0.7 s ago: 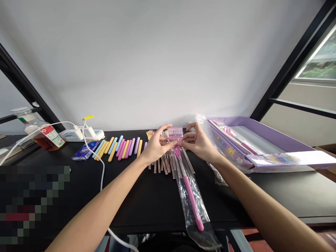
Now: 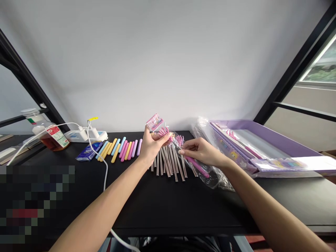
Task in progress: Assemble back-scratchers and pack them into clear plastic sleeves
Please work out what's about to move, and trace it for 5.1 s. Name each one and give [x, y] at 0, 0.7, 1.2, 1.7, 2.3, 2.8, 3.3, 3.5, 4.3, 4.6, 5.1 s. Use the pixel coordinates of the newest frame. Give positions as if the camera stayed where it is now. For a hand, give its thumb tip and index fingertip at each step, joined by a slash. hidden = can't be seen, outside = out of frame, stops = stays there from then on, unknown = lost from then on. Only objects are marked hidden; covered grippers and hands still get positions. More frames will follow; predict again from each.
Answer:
pink back-scratcher in clear sleeve: [183, 150] [174, 145] [172, 143] [183, 157] [247, 117] [246, 148] hidden hidden hidden hidden hidden
telescopic metal rod with purple claw: hidden hidden hidden hidden hidden hidden hidden hidden [189, 148] [182, 139] [173, 139]
left hand: [173, 133]/[160, 123] [163, 128]/[154, 125] [165, 129]/[162, 129] [174, 132]/[168, 128] [222, 134]/[221, 134] [242, 148]/[240, 143] [199, 131]/[202, 132] [175, 129]/[176, 131] [168, 153]/[170, 154] [150, 139]/[153, 140] [144, 144]/[140, 149]
right hand: [179, 153]/[185, 158] [182, 160]/[186, 161] [181, 155]/[188, 158] [180, 153]/[183, 156] [240, 121]/[244, 123] [235, 143]/[239, 137] [225, 125]/[226, 128] [197, 133]/[195, 134] [186, 148]/[188, 145] [181, 141]/[184, 135] [170, 139]/[173, 140]

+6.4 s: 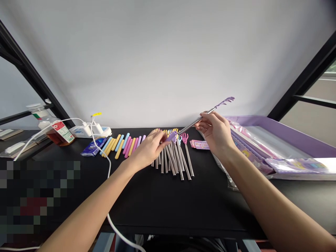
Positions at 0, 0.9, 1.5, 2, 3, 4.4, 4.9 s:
telescopic metal rod with purple claw: [205, 115] [210, 122] [203, 126] [198, 134] [190, 143] [189, 128] [214, 121]
purple handle grip: [169, 139] [165, 139] [165, 138] [162, 140] [168, 145] [156, 140] [151, 140]
left hand: [169, 141]/[167, 143] [164, 140]/[165, 139] [166, 140]/[166, 137] [165, 143]/[166, 138] [171, 147]/[171, 144] [164, 142]/[164, 144] [162, 139]/[157, 144]
right hand: [200, 114]/[207, 120] [199, 123]/[202, 125] [209, 114]/[199, 120] [216, 109]/[204, 132] [188, 124]/[194, 141] [197, 120]/[202, 126] [243, 110]/[241, 114]

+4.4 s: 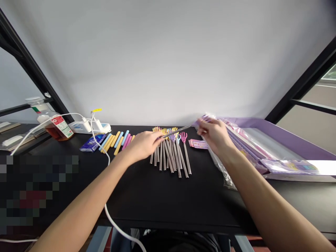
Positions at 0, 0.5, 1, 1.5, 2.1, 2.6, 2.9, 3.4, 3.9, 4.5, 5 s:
telescopic metal rod with purple claw: [188, 127] [213, 121] [221, 122] [186, 131] [211, 127] [199, 125] [213, 127] [216, 128] [207, 124] [189, 133] [188, 134]
purple handle grip: [155, 138] [150, 138] [149, 131] [165, 138] [136, 134] [154, 134] [137, 136] [135, 131] [154, 133] [165, 137] [168, 142]
left hand: [164, 139]/[163, 142] [162, 137]/[156, 142] [154, 133]/[148, 137] [172, 140]/[168, 136] [141, 135]/[143, 140] [155, 136]/[156, 139] [138, 138]/[136, 146] [138, 134]/[137, 139] [156, 134]/[153, 139] [171, 139]/[168, 140] [176, 141]/[173, 142]
right hand: [196, 119]/[201, 125] [241, 112]/[240, 115] [259, 109]/[255, 116] [183, 127]/[187, 137] [255, 116]/[254, 121] [217, 115]/[219, 125] [267, 117]/[262, 120] [280, 119]/[271, 122] [238, 114]/[238, 122] [187, 126]/[190, 141] [186, 126]/[188, 141]

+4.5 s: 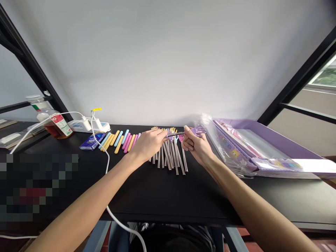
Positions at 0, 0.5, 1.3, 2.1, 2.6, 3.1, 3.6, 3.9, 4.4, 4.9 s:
telescopic metal rod with purple claw: [186, 132] [185, 133] [201, 134] [185, 116] [181, 118] [169, 128] [181, 139] [181, 138] [181, 137] [180, 135]
purple handle grip: [163, 137] [166, 142] [181, 145] [182, 149] [184, 151] [192, 137] [202, 140] [202, 139] [201, 139] [200, 137]
clear plastic sleeve: hidden hidden hidden [201, 148] [178, 134] [165, 121] [147, 108] [155, 127] [148, 130] [144, 132]
left hand: [169, 138]/[167, 139] [173, 140]/[171, 142] [191, 146]/[189, 145] [186, 131]/[192, 136] [185, 131]/[188, 134] [168, 131]/[169, 127] [168, 128]/[168, 120] [169, 130]/[171, 122] [167, 129]/[173, 124] [169, 130]/[174, 122]
right hand: [184, 126]/[187, 140] [184, 126]/[185, 140] [215, 139]/[215, 135] [190, 138]/[192, 136] [178, 145]/[184, 148] [191, 134]/[192, 145] [198, 140]/[202, 146] [197, 139]/[200, 144] [198, 139]/[199, 141] [195, 136]/[199, 142]

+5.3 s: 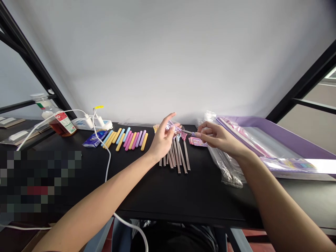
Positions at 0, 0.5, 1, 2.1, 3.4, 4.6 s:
telescopic metal rod with purple claw: [178, 129] [173, 129] [176, 129] [154, 121] [155, 110] [160, 116]
purple handle grip: [198, 135] [197, 136] [201, 135] [183, 130] [178, 133] [184, 138]
clear plastic sleeve: [142, 125] [144, 119] [155, 120] [153, 119] [167, 123] [167, 123]
left hand: [176, 126]/[177, 114] [188, 138]/[189, 120] [181, 127]/[181, 119] [172, 124]/[174, 119] [184, 131]/[189, 128] [184, 128]/[184, 120]
right hand: [196, 134]/[199, 135] [192, 135]/[192, 133] [195, 133]/[204, 138] [192, 137]/[192, 140] [188, 145]/[191, 142] [191, 145]/[196, 148]

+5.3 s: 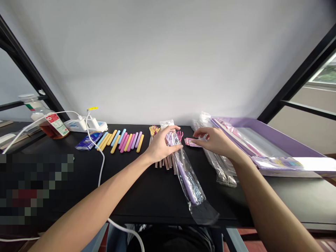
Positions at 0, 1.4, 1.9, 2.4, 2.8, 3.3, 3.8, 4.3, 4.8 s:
telescopic metal rod with purple claw: [174, 146] [176, 158] [177, 158] [178, 160] [178, 161] [179, 162] [179, 163] stops
purple handle grip: [187, 183] [186, 196] [186, 200] [186, 202] [186, 203] [186, 208] [186, 208] [187, 208] [187, 211]
clear plastic sleeve: [185, 176] [186, 191] [187, 194] [187, 196] [187, 197] [187, 200] stops
small pink label card: [191, 142] [193, 150] [178, 135] [181, 133] [180, 134] [179, 136] [180, 136] stops
left hand: [184, 147]/[181, 131] [174, 134]/[172, 136] [176, 131]/[175, 135] [180, 134]/[178, 132] [178, 140]/[177, 133] stops
right hand: [190, 139]/[193, 139] [191, 148]/[190, 148] [181, 138]/[175, 136] [186, 133]/[179, 131] [187, 134]/[181, 135] [186, 136]/[181, 137] [184, 136]/[178, 135] [183, 138]/[176, 136] [185, 141]/[176, 138]

